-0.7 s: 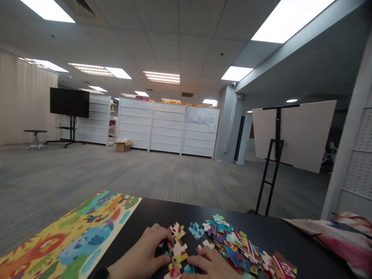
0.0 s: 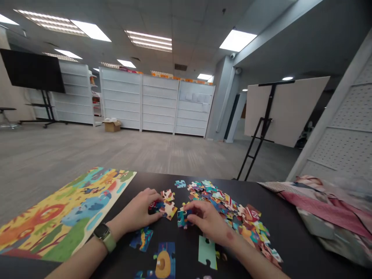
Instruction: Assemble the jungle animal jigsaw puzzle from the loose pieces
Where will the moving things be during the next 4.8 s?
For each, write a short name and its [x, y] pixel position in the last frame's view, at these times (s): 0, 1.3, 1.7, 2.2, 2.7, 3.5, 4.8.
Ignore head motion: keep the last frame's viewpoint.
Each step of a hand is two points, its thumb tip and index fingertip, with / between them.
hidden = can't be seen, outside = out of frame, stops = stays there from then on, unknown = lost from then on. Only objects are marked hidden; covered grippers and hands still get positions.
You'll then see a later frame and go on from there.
purple creature puzzle piece: hidden [209, 278] [209, 278] [209, 278] [209, 278] [191, 250] [199, 246]
blue and teal puzzle piece: [183, 219] [198, 255] [201, 271] [202, 272] [194, 250] [184, 226] [184, 250]
left hand: [163, 211]/[165, 203] [196, 259]/[191, 249] [195, 270]/[196, 266] outside [188, 269]/[193, 264] [185, 227]/[186, 220] [184, 249]/[183, 242]
right hand: [187, 217]/[184, 212] [210, 251]/[205, 236] [209, 251]/[204, 232] [208, 251]/[200, 229] [209, 245]/[202, 226] [200, 276]/[191, 242] [201, 266]/[198, 241]

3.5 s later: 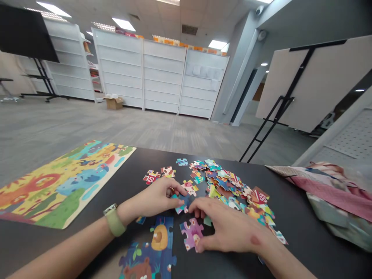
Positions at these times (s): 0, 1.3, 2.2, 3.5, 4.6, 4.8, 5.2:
purple creature puzzle piece: [192, 233] [200, 227] [199, 227] [197, 244] [212, 236] stops
blue and teal puzzle piece: [184, 204] [183, 225] [183, 226] [179, 250] [194, 231] stops
left hand: [185, 205]/[187, 198] [183, 226]/[183, 219] [168, 223]/[166, 209] [163, 226]/[161, 204] [170, 184]/[165, 189] [170, 185]/[166, 189] [167, 180]/[165, 185]
right hand: [199, 253]/[191, 219] [201, 242]/[199, 219] [191, 252]/[186, 218] [194, 277]/[186, 242] [243, 169]/[231, 167] [228, 180]/[221, 174] [221, 179]/[218, 175]

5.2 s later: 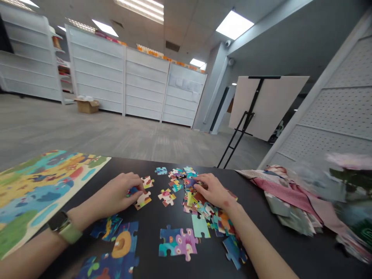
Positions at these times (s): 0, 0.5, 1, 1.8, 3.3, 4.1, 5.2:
dark blue puzzle piece with red creature: [189, 184] [186, 185] [163, 205] [135, 208] outside outside outside
blue puzzle piece with yellow streak: [107, 227] [107, 227] [107, 227] [107, 227] [107, 227] [115, 205] [173, 208]
left hand: [144, 190]/[142, 196] [138, 191]/[138, 192] [159, 213]/[166, 198] [131, 212]/[136, 198] outside/[72, 258] [112, 216]/[111, 199] [168, 203]/[167, 206]
right hand: [198, 185]/[195, 181] [191, 189]/[186, 185] [172, 207]/[165, 204] [173, 203]/[167, 198] [170, 206]/[166, 205] [173, 200]/[168, 203] [168, 212]/[169, 205]

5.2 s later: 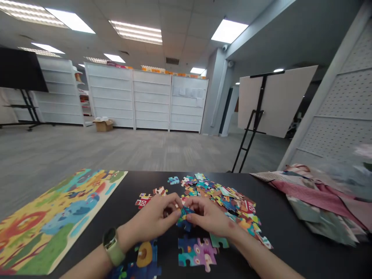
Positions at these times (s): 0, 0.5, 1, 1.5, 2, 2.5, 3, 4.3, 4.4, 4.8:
blue puzzle piece with yellow streak: [185, 217] [185, 227] [182, 228] [173, 234] stops
dark blue puzzle piece with green leaves: [152, 206] [152, 206] [152, 206] [151, 207] [152, 209] [167, 215] [186, 216] [154, 208] [150, 214] [110, 245]
left hand: [180, 212]/[179, 215] [174, 247]/[177, 226] [170, 244]/[173, 229] [157, 209]/[159, 209] [144, 212]/[157, 199] [156, 220]/[173, 202] [165, 230]/[181, 217] [160, 200]/[160, 199] [154, 207]/[155, 202] [119, 235]/[121, 224]
right hand: [182, 221]/[182, 214] [189, 226]/[175, 223] [187, 227]/[175, 223] [194, 219]/[181, 221] [193, 219]/[182, 227] [186, 213]/[178, 211] [187, 213]/[183, 210] [186, 206]/[181, 196] [186, 206]/[181, 197] [185, 208]/[179, 200]

